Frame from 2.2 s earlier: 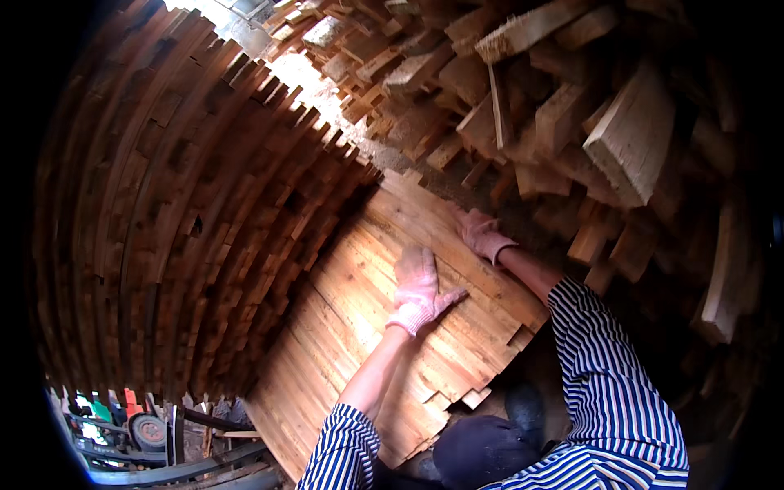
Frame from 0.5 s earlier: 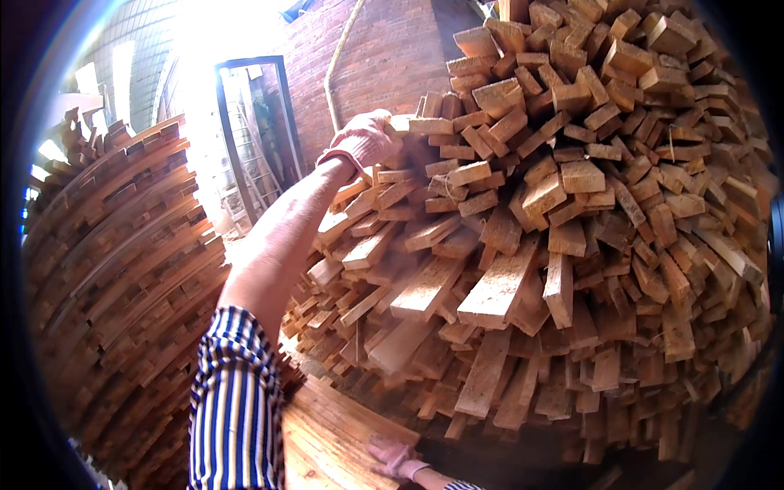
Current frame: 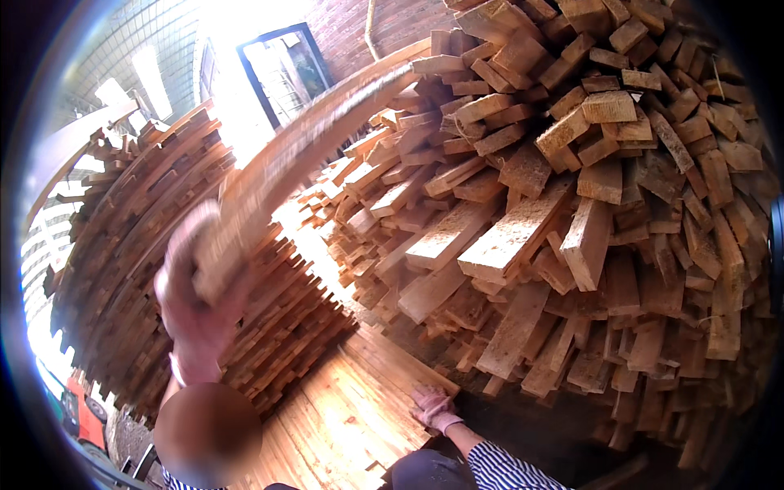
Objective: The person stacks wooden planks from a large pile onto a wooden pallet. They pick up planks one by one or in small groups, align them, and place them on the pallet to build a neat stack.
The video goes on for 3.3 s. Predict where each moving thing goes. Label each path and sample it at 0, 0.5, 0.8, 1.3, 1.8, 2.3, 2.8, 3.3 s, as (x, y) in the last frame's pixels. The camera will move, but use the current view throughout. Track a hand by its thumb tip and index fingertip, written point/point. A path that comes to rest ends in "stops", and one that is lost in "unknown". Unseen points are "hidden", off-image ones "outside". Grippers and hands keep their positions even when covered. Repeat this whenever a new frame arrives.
pair of wooden planks: (300, 147) (366, 228) (315, 299) (330, 414) (350, 435) (311, 459) (284, 445) (227, 459)
single wooden plank: hidden (395, 219) (337, 316) (339, 379) (402, 366) (388, 360) stops
left hand: (244, 260)/(212, 209) (356, 411)/(343, 391) (317, 340)/(307, 309) (310, 397)/(331, 392) (329, 419)/(349, 414) (277, 440)/(300, 433) (256, 444)/(283, 425) (272, 486)/(252, 481)
right hand: (403, 411)/(406, 393) (360, 328)/(372, 284) (338, 409)/(350, 353) (362, 411)/(366, 384) (395, 367)/(394, 353) (428, 468)/(430, 466) (333, 462)/(310, 438) (253, 447)/(239, 441)

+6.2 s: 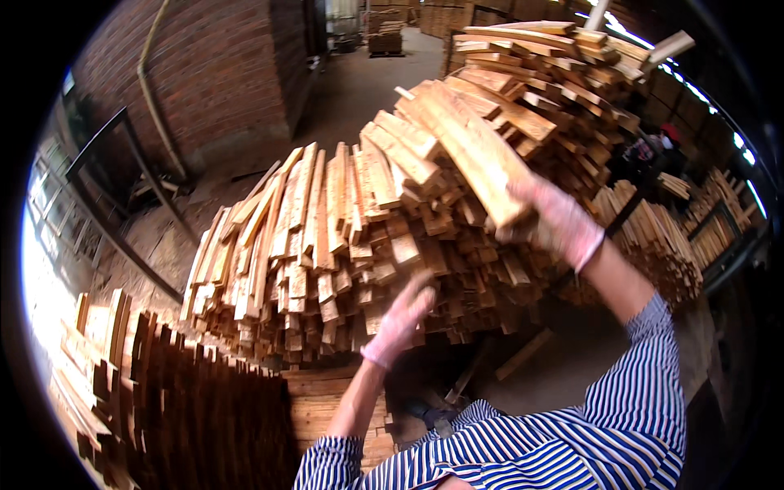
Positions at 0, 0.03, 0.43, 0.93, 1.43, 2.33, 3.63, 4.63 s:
small bunch of wooden planks: (472, 153) (476, 165) (472, 220) (334, 299) (323, 339) (248, 437) outside hidden
pale wooden plank: hidden hidden hidden (405, 139) (384, 144) (259, 375) (378, 404) (374, 420)
left hand: (430, 298)/(427, 279) (442, 276)/(439, 255) (508, 259)/(482, 246) (356, 312)/(357, 287) (334, 343)/(330, 326) (316, 452)/(299, 433) outside (397, 463)/(378, 460)
right hand: (507, 181)/(496, 173) (519, 209)/(506, 191) (473, 366)/(510, 312) (419, 142)/(425, 137) (401, 168)/(417, 146) (346, 464)/(309, 419) (360, 416)/(350, 419) (379, 433)/(355, 416)

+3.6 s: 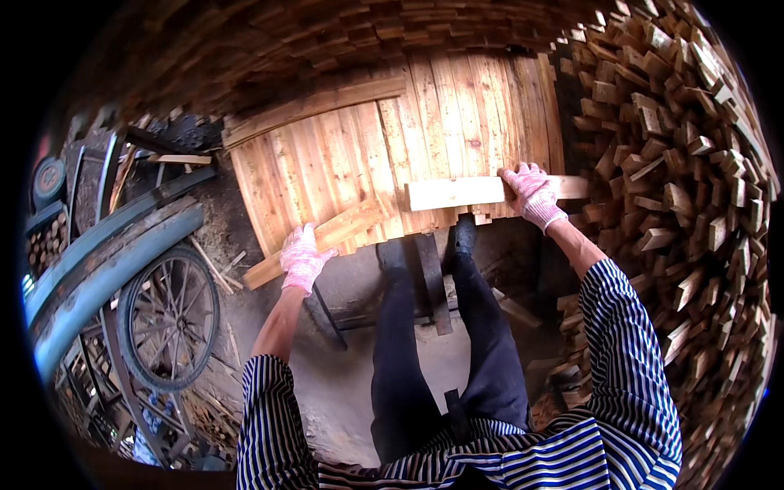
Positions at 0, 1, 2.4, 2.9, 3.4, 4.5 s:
pair of wooden planks: (312, 110) (312, 110) (312, 110) (312, 110) (312, 110) (355, 95)
narrow wooden planks: hidden hidden hidden hidden (671, 273) (493, 92)
left hand: (335, 253)/(312, 227) (425, 259)/(426, 221) (609, 273)/(611, 241) (714, 331)/(708, 291) (669, 139)/(652, 141) (318, 116)/(308, 92)
right hand: (511, 193)/(503, 173) (528, 273)/(566, 227) unknown

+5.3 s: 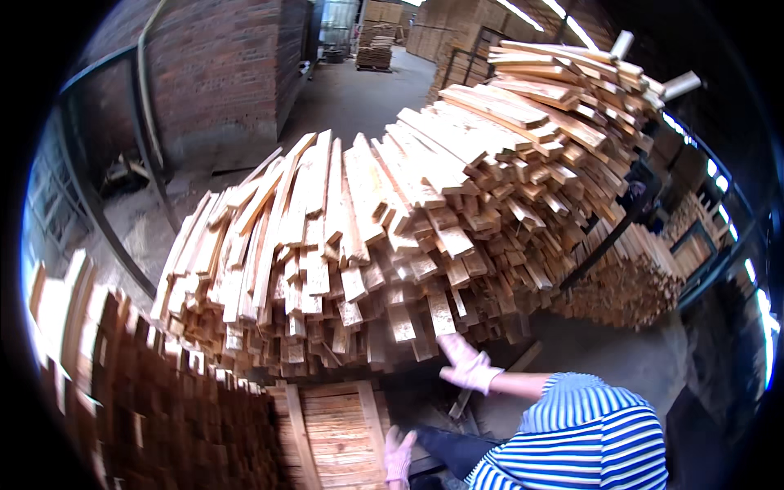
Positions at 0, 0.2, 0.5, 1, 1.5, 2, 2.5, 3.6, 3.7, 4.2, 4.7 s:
large bundle of wooden planks: (398, 178) (398, 178) (398, 178) (386, 159) (392, 171) (377, 187) (367, 196) (378, 210) (376, 222) (365, 208) (410, 285)
left hand: (416, 434)/(395, 427) (409, 365)/(386, 351) (424, 173)/(392, 171) (392, 134)/(388, 146) (406, 154)/(403, 169) (392, 152)/(382, 172) (391, 193)/(390, 196) (400, 184)/(402, 188) (405, 203)/(406, 215) (370, 160)/(379, 183) (436, 282)/(429, 283)
right hand: (444, 372)/(444, 336) (463, 278)/(487, 233) (445, 202)/(485, 177) (374, 200)/(408, 159) (407, 146)/(437, 138) (398, 164)/(420, 150) (393, 196)/(410, 172) (409, 178)/(433, 169) (418, 198)/(440, 197) (420, 147)/(412, 162) (477, 264)/(468, 254)

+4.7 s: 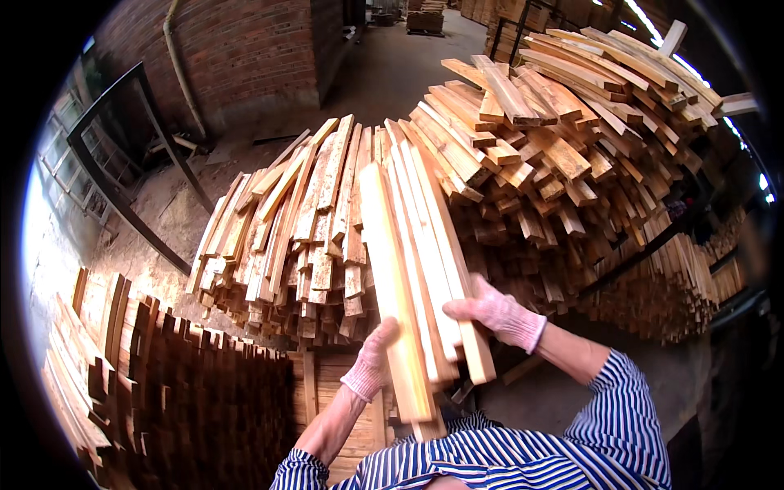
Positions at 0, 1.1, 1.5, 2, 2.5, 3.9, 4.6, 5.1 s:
large bundle of wooden planks: (419, 276) (371, 445) (377, 453) (343, 482) outside outside outside outside
left hand: (398, 305)/(407, 295) (334, 452)/(355, 442) (348, 460)/(361, 451) (341, 483)/outside outside outside outside outside
right hand: (443, 292)/(451, 271) (348, 440)/(355, 441) (357, 448)/(358, 448) (352, 477)/(334, 458) (340, 475)/(321, 463) outside/(332, 486) (343, 474)/(328, 461) (335, 480)/(320, 468)

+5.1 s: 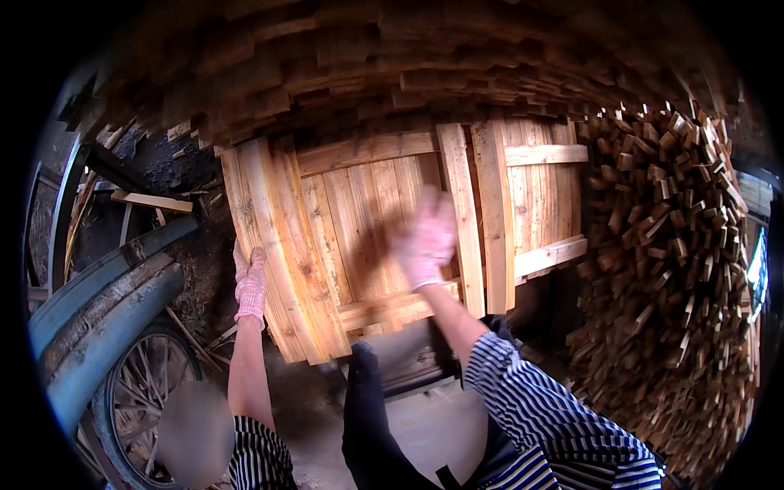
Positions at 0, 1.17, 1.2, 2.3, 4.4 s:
left hand: (261, 247)/(243, 235) (253, 245)/(238, 236) (253, 246)/(238, 235) (250, 253)/(236, 238) (733, 320)/(748, 291)
right hand: (398, 216)/(433, 185) (500, 213)/(515, 180) (501, 211)/(517, 180) (308, 233)/(310, 196) (751, 307)/(734, 311)

